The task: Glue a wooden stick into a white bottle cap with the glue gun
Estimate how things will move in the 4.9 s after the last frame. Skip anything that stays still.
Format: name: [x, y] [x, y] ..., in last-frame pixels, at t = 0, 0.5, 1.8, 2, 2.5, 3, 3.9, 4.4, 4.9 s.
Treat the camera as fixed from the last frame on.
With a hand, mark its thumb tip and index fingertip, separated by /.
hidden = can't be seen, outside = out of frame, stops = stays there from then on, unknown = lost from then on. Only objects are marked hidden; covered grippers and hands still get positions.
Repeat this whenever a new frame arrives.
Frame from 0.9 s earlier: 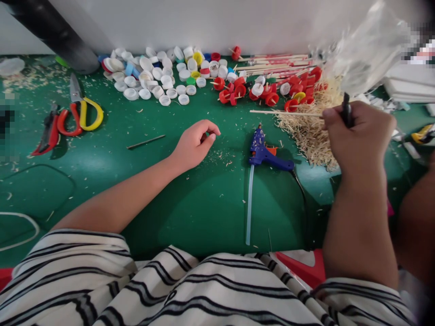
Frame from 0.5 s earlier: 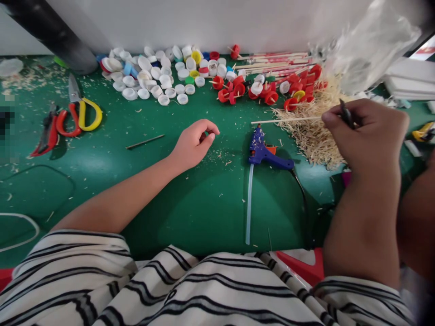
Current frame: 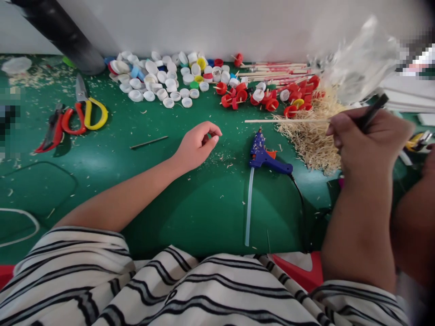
thin wooden stick: [288, 121] [255, 126] [225, 138] [229, 137] [234, 138] [231, 136] stops
black craft knife: [370, 113] [330, 125] [264, 157] [257, 155] [248, 144] [244, 149] [245, 157] [243, 162] [242, 168]
left hand: [217, 139]/[220, 138] [218, 122]/[215, 124] [220, 108]/[227, 112] [225, 110]/[236, 113] [242, 104]/[239, 112] [237, 103]/[236, 112] [229, 101]/[228, 113] stops
right hand: [331, 119]/[326, 121] [292, 131]/[292, 136] [251, 158]/[250, 150] [248, 156]/[244, 149] [244, 148]/[241, 143] [241, 153]/[238, 148] [241, 159]/[239, 156] [242, 165]/[240, 161] [242, 169]/[240, 167]

